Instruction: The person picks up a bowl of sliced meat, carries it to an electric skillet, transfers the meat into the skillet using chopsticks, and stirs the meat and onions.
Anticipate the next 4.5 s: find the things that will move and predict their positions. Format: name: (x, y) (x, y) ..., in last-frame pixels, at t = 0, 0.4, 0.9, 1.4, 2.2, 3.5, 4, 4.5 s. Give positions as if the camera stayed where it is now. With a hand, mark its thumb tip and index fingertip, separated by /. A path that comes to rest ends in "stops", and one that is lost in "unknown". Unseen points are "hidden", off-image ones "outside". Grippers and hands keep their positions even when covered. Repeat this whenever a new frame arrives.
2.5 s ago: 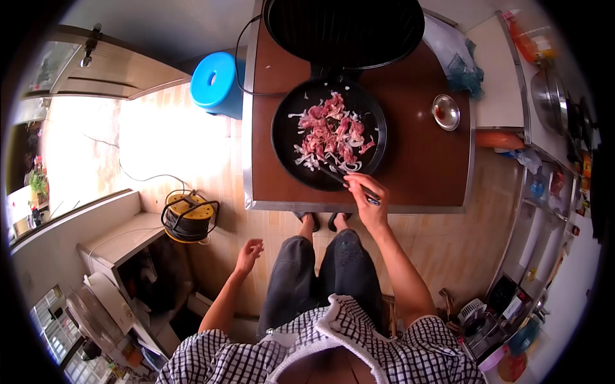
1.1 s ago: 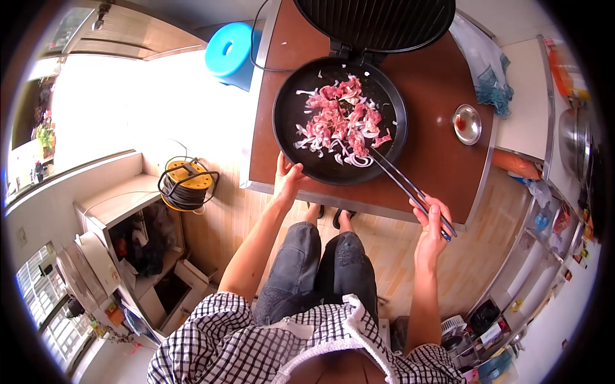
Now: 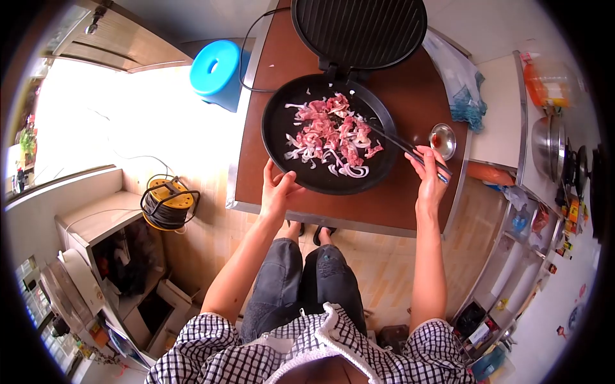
dark chopsticks: (408, 151) (397, 167) (379, 182) (403, 170) (371, 138) (382, 164) (373, 165) (365, 181)
right hand: (429, 149)/(419, 146) (424, 166)/(412, 166) (400, 174)/(388, 177) (418, 163)/(408, 164) (389, 132)/(378, 131) (400, 163)/(390, 160) (382, 155)/(371, 154) (378, 171)/(368, 173)

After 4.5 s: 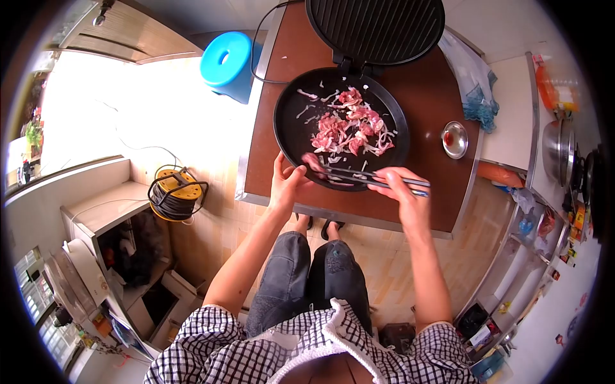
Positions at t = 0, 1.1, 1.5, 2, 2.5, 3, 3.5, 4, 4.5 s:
dark chopsticks: (377, 180) (414, 176) (416, 154) (380, 161) (395, 167) (395, 175) (400, 153) (357, 196) (380, 197)
left hand: (303, 167)/(286, 152) (303, 171)/(287, 154) (302, 171)/(287, 155) (303, 177)/(288, 160) (304, 180)/(289, 162) (303, 182)/(291, 163) (302, 180)/(291, 164) (270, 215)/(265, 205) (280, 206)/(280, 197)
right hand: (391, 170)/(380, 171) (426, 167)/(417, 170) (425, 144)/(415, 145) (383, 149)/(375, 149) (396, 156)/(389, 155) (401, 167)/(395, 165) (414, 152)/(406, 150) (366, 201)/(362, 197) (381, 191)/(376, 189)

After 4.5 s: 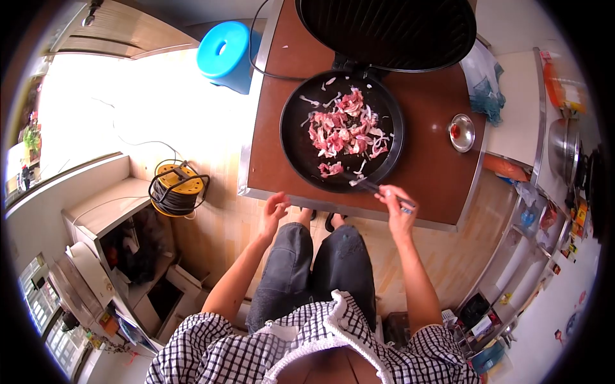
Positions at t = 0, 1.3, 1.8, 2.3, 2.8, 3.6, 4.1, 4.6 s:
dark chopsticks: (386, 196) (373, 167) (358, 131) (338, 144) (356, 155) (394, 135) (408, 135) (404, 131)
left hand: (284, 203)/(283, 194) (314, 179)/(297, 162) stops
right hand: (388, 190)/(382, 188) (391, 163)/(380, 162) (373, 131)/(364, 130) (353, 142)/(345, 142) (378, 149)/(368, 151) (407, 129)/(397, 128) (420, 129)/(411, 128) (423, 132)/(412, 130)

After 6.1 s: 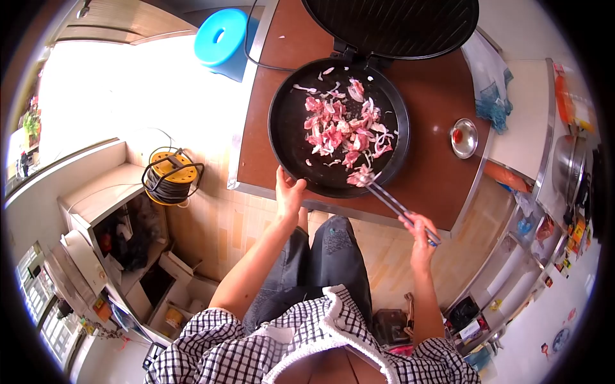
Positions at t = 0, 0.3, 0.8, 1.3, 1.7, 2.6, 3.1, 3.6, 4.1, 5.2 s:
dark chopsticks: (402, 212) (421, 203) (363, 185) (400, 191) (385, 135) (402, 125) (371, 104) (353, 117) (370, 130) (393, 167)
left hand: (302, 181)/(289, 163) (301, 181)/(291, 163) (302, 181)/(291, 163) (301, 181)/(289, 162) (301, 181)/(289, 162) (302, 181)/(287, 161) (301, 181)/(289, 162) (301, 182)/(290, 162) (302, 182)/(291, 162) (290, 191)/(279, 176)
right hand: (421, 218)/(411, 215) (442, 212)/(433, 207) (383, 187)/(374, 184) (422, 191)/(411, 187) (402, 141)/(393, 137) (415, 130)/(407, 125) (377, 104)/(372, 100) (364, 117)/(360, 113) (367, 119)/(362, 115) (399, 162)/(393, 158)

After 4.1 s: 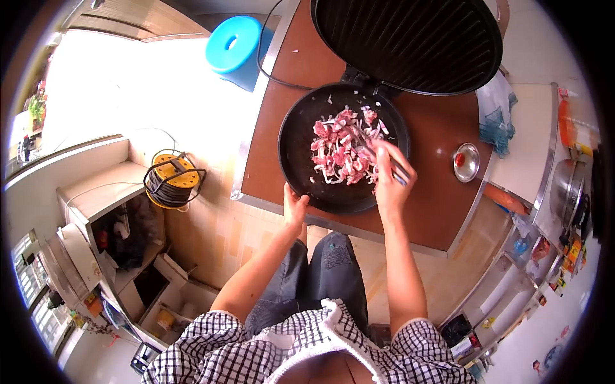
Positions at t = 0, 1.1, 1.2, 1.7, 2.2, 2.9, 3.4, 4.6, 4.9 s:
dark chopsticks: (379, 156) (398, 192) (392, 189) (382, 176) (387, 162) (391, 175) (360, 171) (406, 166) (407, 181)
sliced raw meat and onions: (344, 147) (353, 152) (353, 152) (352, 153) (352, 152) stops
left hand: (307, 199)/(296, 178) (294, 207)/(284, 191) (290, 212)/(282, 198) (277, 221)/(273, 208) (277, 223)/(273, 210) (277, 226)/(275, 213) stops
right hand: (377, 145)/(373, 140) (404, 188)/(398, 183) (399, 185)/(394, 180) (392, 173)/(387, 169) (396, 165)/(392, 161) (402, 176)/(396, 172) (365, 168)/(362, 165) (421, 166)/(414, 161) (423, 190)/(417, 183)

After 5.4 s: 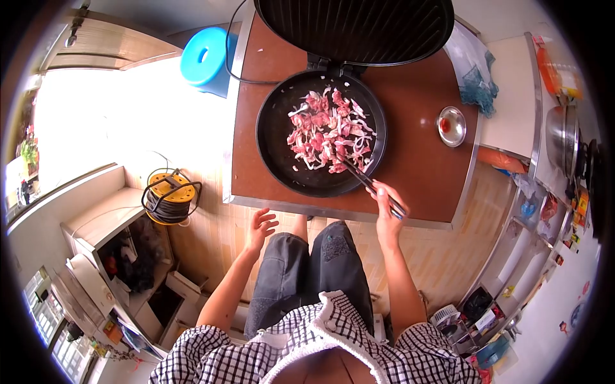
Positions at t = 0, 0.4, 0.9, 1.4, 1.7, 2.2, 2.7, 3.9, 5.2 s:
dark chopsticks: (371, 185) (358, 190) (343, 185) (325, 168) (336, 185) (392, 198) (387, 189) (378, 185) (399, 159)
right hand: (382, 189)/(377, 183) (367, 190)/(362, 187) (351, 186)/(348, 182) (331, 168)/(328, 164) (346, 186)/(343, 182) (394, 196)/(391, 192) (394, 188)/(391, 186) (385, 183)/(380, 179) (411, 157)/(404, 154)

